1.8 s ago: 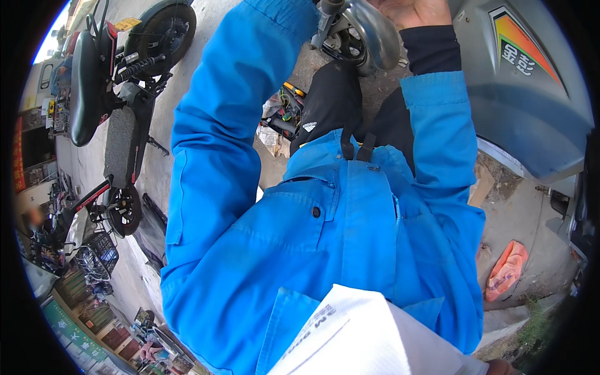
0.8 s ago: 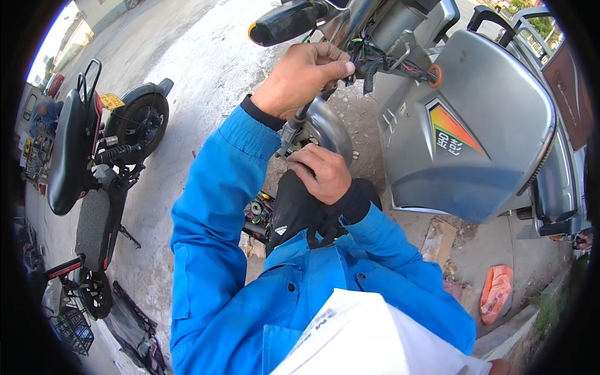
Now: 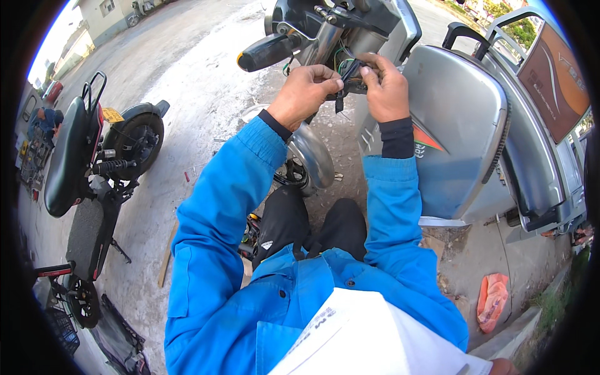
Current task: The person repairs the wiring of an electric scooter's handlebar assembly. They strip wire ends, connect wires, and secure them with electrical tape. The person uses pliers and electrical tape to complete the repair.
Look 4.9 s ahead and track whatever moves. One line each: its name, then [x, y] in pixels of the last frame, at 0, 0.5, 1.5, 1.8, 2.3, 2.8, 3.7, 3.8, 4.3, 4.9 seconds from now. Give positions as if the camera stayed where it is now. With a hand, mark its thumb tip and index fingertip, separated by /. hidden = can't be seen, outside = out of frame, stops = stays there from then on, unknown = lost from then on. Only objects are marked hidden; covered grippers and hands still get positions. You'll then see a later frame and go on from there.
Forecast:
left hand: [344, 83]/[344, 82] [338, 91]/[339, 93] [343, 57]/[351, 48] [341, 57]/[347, 50] [346, 62]/[347, 54] [350, 63]/[346, 57] [345, 60]/[345, 53] [343, 60]/[341, 52] [337, 63]/[338, 53] [331, 58]/[345, 49]
right hand: [363, 68]/[361, 58] [365, 64]/[361, 59] [359, 62]/[360, 58] [355, 63]/[359, 60] [357, 57]/[359, 59] [359, 58]/[358, 58] [356, 62]/[360, 60] [359, 61]/[360, 64] [354, 58]/[351, 66] [354, 52]/[351, 66]

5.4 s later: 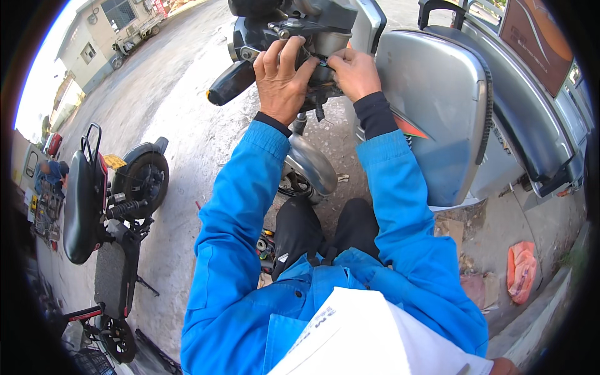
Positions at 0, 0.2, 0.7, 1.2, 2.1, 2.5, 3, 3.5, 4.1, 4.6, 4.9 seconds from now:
multicolored wire harness with black sleeving: [322, 75] [321, 74] [320, 76] [323, 75] [324, 73] [322, 73] [319, 63] [322, 61] [322, 69] stops
right hand: [329, 59]/[328, 63] [332, 59]/[328, 61] [329, 53]/[333, 75] [326, 57]/[331, 72] [319, 54]/[322, 68] [325, 52]/[329, 64] [325, 46]/[328, 48] [323, 46]/[327, 43] [323, 62]/[321, 55] [326, 66]/[324, 54] [327, 66]/[324, 53]

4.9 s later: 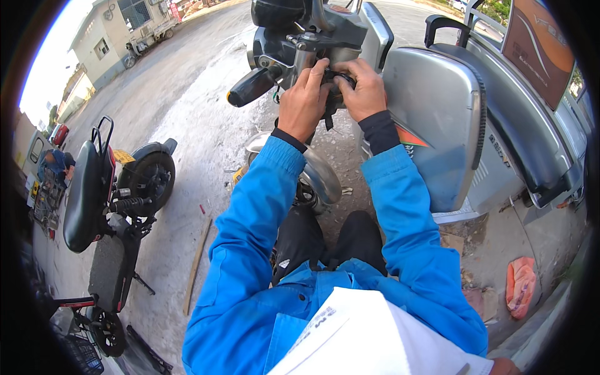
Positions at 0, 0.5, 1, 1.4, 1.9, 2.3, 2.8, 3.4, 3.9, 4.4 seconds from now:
left hand: [323, 86]/[325, 72] [321, 94]/[328, 85] [322, 91]/[325, 79] [328, 100]/[329, 85] [326, 77]/[333, 75] [322, 71]/[333, 72] [317, 74]/[328, 77] [318, 75]/[327, 84] [323, 71]/[328, 79] [329, 71]/[329, 72]
right hand: [338, 79]/[335, 67] [336, 81]/[336, 69] [336, 72]/[340, 70] [337, 70]/[341, 71] [335, 72]/[338, 70] [335, 72]/[337, 72] [339, 76]/[341, 69] [335, 78]/[334, 70] [335, 67]/[332, 63] [336, 66]/[331, 58]

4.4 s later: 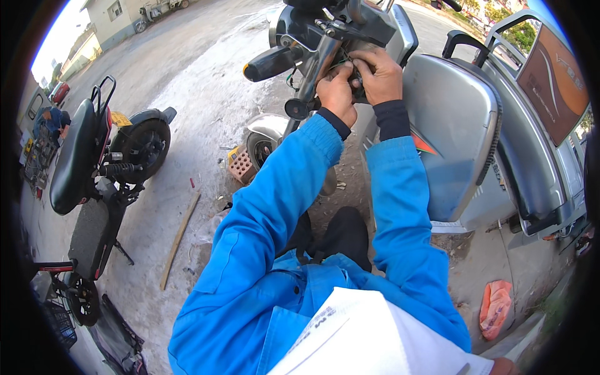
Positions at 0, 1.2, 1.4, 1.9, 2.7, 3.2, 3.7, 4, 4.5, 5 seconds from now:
multicolored wire harness with black sleeving: [350, 67] [352, 70] [353, 71] [341, 73] [342, 60] [341, 49] [338, 54] [337, 56] stops
left hand: [348, 63]/[348, 64] [345, 58]/[353, 62] [344, 56]/[355, 59] [335, 102]/[340, 74] [341, 89]/[345, 60] [360, 81]/[358, 51] [351, 93]/[348, 59] [363, 97]/[358, 60] [348, 92]/[351, 70] [328, 83]/[337, 58]
right hand: [356, 60]/[352, 51] [355, 77]/[361, 62] [358, 80]/[362, 68] [356, 54]/[359, 50] [348, 59]/[350, 60] [347, 54]/[349, 53] [347, 61]/[344, 51] [343, 61]/[342, 53] [340, 57]/[338, 56] [345, 53]/[347, 51]

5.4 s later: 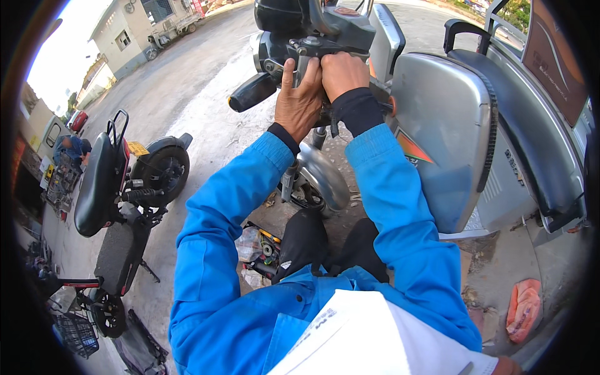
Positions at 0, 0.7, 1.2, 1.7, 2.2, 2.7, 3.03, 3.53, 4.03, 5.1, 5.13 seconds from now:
multicolored wire harness with black sleeving: [325, 111] [328, 93] [323, 99] [342, 107] [352, 106] [348, 100] [362, 106] [366, 104] [348, 107] [334, 107] [333, 106]
left hand: [315, 91]/[322, 70] [313, 87]/[323, 64] [314, 94]/[321, 76] [316, 85]/[323, 82] [338, 121]/[335, 95] [327, 113]/[336, 96] [352, 114]/[357, 101] [351, 113]/[358, 101] [332, 116]/[335, 103] [322, 112]/[318, 102] [322, 112]/[317, 103]
right hand: [328, 65]/[328, 67] [339, 87]/[341, 71] [333, 78]/[328, 69] [365, 115]/[368, 101] [363, 118]/[381, 107] [368, 101]/[367, 102] [367, 109]/[366, 103] [369, 108]/[366, 104] [368, 103]/[368, 102] [333, 129]/[334, 122] [331, 129]/[330, 122]

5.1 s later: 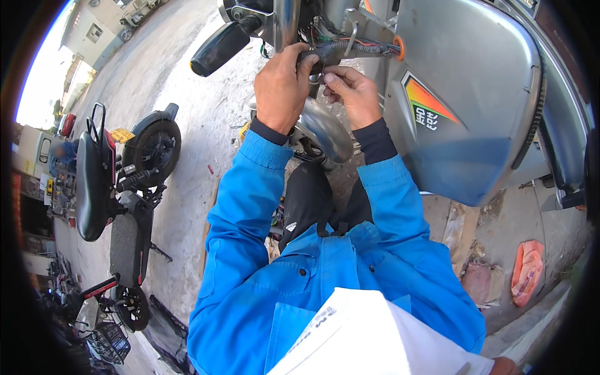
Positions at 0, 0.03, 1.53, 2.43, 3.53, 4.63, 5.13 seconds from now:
orange-handled pliers: hidden hidden hidden hidden hidden [271, 203] [303, 205]
left hand: [312, 58]/[305, 47] [311, 58]/[304, 48] [294, 219]/[294, 214] [291, 225]/[290, 222] [299, 215]/[300, 210] [284, 214]/[283, 210] [299, 207]/[301, 198]
right hand: [328, 76]/[328, 68] [325, 77]/[323, 69] [374, 183]/[371, 181] [347, 194]/[345, 193] [349, 199]/[348, 198] [343, 198]/[342, 197] [306, 210]/[302, 205]

